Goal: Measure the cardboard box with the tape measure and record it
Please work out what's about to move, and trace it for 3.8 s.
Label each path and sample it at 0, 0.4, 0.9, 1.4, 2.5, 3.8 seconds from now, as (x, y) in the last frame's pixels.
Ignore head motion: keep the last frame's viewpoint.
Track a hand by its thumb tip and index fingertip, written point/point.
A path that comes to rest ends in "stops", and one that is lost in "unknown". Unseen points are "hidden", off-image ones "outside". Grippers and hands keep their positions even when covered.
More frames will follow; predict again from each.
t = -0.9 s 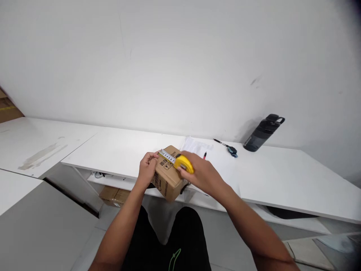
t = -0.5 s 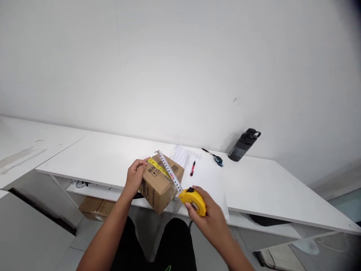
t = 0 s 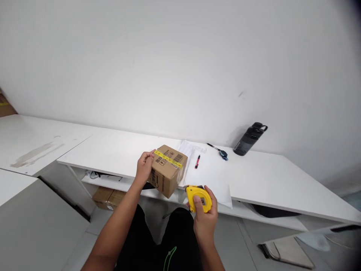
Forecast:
cardboard box with yellow tape: (167, 170) (158, 154) (153, 152) stops
yellow tape measure: (199, 199) (202, 245) (199, 255) (186, 221) (188, 156) (184, 151)
red and black pen: (197, 161) (197, 161) (197, 161) (197, 161) (204, 136) (204, 154)
left hand: (152, 158)/(153, 158) (154, 160)/(154, 153) (197, 221)/(218, 209) (191, 219)/(195, 211) (193, 159)/(192, 154) (187, 147)/(187, 148)
right hand: (196, 196)/(203, 189) (207, 248)/(197, 240) (205, 253)/(194, 250) (197, 214)/(187, 212) (204, 145)/(204, 144) (194, 151)/(195, 157)

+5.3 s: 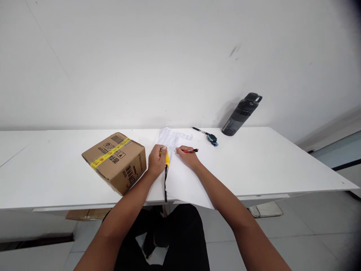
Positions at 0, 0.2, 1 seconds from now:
red and black pen: (189, 151) (187, 151) (179, 154)

